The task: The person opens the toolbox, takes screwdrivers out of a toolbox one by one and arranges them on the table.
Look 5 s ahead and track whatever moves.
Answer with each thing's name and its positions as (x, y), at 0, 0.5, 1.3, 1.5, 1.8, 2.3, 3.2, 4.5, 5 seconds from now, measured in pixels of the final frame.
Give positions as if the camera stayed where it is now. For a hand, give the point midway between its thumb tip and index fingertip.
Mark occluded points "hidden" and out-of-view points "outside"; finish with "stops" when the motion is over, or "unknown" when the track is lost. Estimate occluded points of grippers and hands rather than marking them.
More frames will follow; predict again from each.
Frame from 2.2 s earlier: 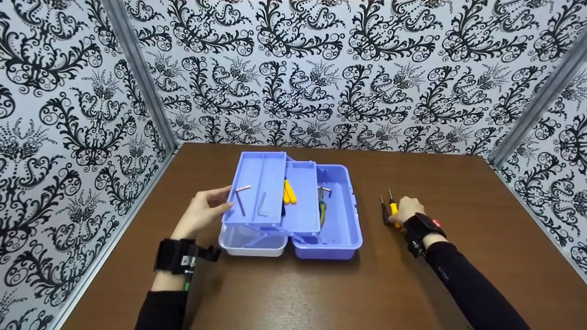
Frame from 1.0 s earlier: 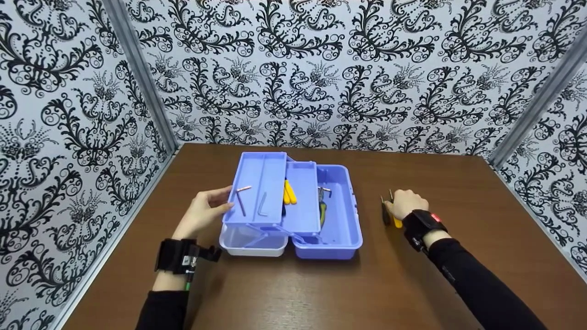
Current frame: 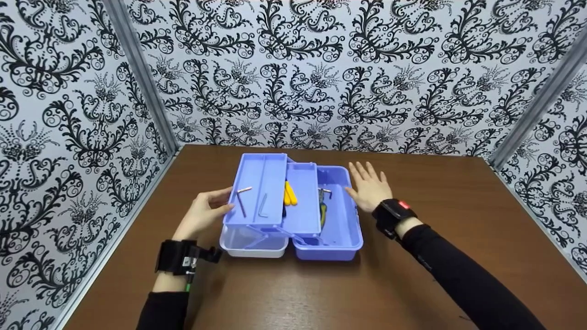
yellow-handled screwdriver: (290, 191) (290, 191) (290, 191) (290, 191) (290, 190) (290, 188) (307, 184) (394, 182) (415, 194)
right hand: (350, 177) (314, 179) (298, 191) (298, 194) (299, 194) (296, 193) (311, 187) (399, 193) (418, 207)

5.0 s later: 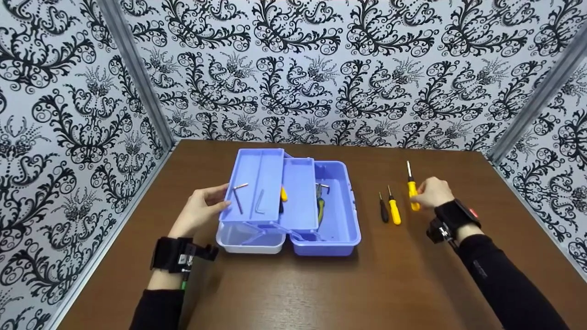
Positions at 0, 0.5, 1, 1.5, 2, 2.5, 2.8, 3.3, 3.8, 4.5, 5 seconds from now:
yellow-handled screwdriver: (413, 190) (410, 207) (406, 207) stops
right hand: (416, 202) (416, 218) (412, 217) (410, 217) (410, 218) (411, 208) (408, 193) (390, 185) (362, 183) (321, 184) (296, 188)

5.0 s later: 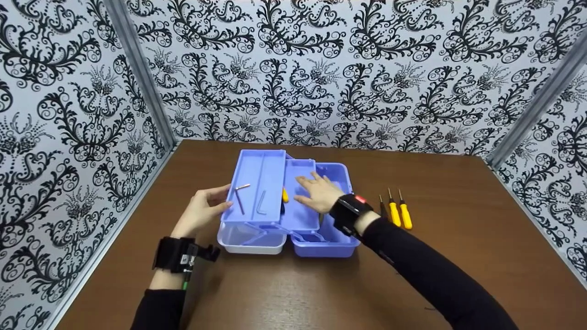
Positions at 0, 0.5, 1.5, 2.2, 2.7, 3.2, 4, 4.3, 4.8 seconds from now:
yellow-handled screwdriver: (285, 195) (285, 195) (285, 197) hidden hidden (320, 173) (387, 183) (404, 190) (413, 204)

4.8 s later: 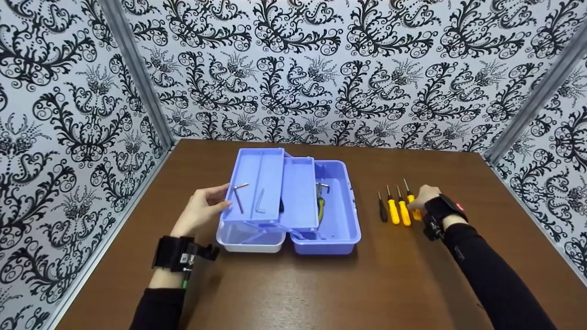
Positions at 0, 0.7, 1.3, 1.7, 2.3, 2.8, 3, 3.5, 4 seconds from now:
left hand: (233, 196) (233, 196) (233, 196) (233, 196) (232, 196) (231, 194) (228, 193) (232, 226) (230, 217)
right hand: (417, 212) (419, 217) (419, 220) (423, 213) (383, 190) (355, 203) (350, 207) stops

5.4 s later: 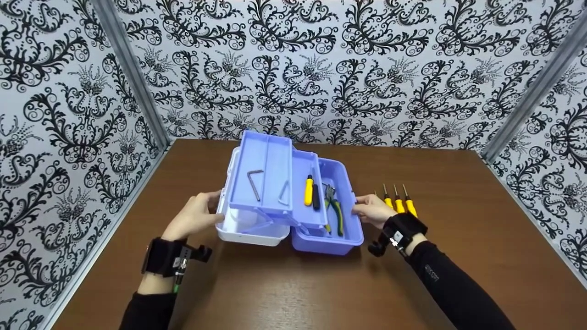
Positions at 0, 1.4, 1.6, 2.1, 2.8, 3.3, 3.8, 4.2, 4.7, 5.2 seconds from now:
yellow-handled screwdriver: (309, 188) (309, 188) (309, 188) (309, 188) (309, 188) (309, 188) (280, 191) (279, 191) (286, 190) (301, 188)
left hand: (228, 206) (226, 223) (228, 225) (217, 194) (224, 195) stops
right hand: (350, 211) (346, 210) (345, 210) (341, 198) (287, 206) (284, 206) (289, 208) (290, 211) (290, 207) (306, 205)

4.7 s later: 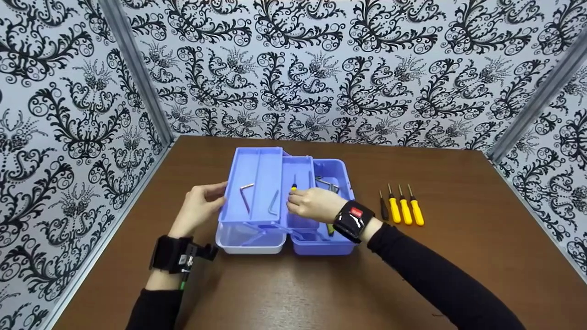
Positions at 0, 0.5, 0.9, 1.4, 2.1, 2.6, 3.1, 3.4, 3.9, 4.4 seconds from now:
yellow-handled screwdriver: (294, 190) (309, 188) (334, 188) (382, 189) (429, 197) (425, 202) (425, 206) stops
right hand: (294, 205) (311, 204) (336, 205) (386, 201) (430, 205) (429, 212) (429, 222) (430, 223) (431, 221) (430, 214)

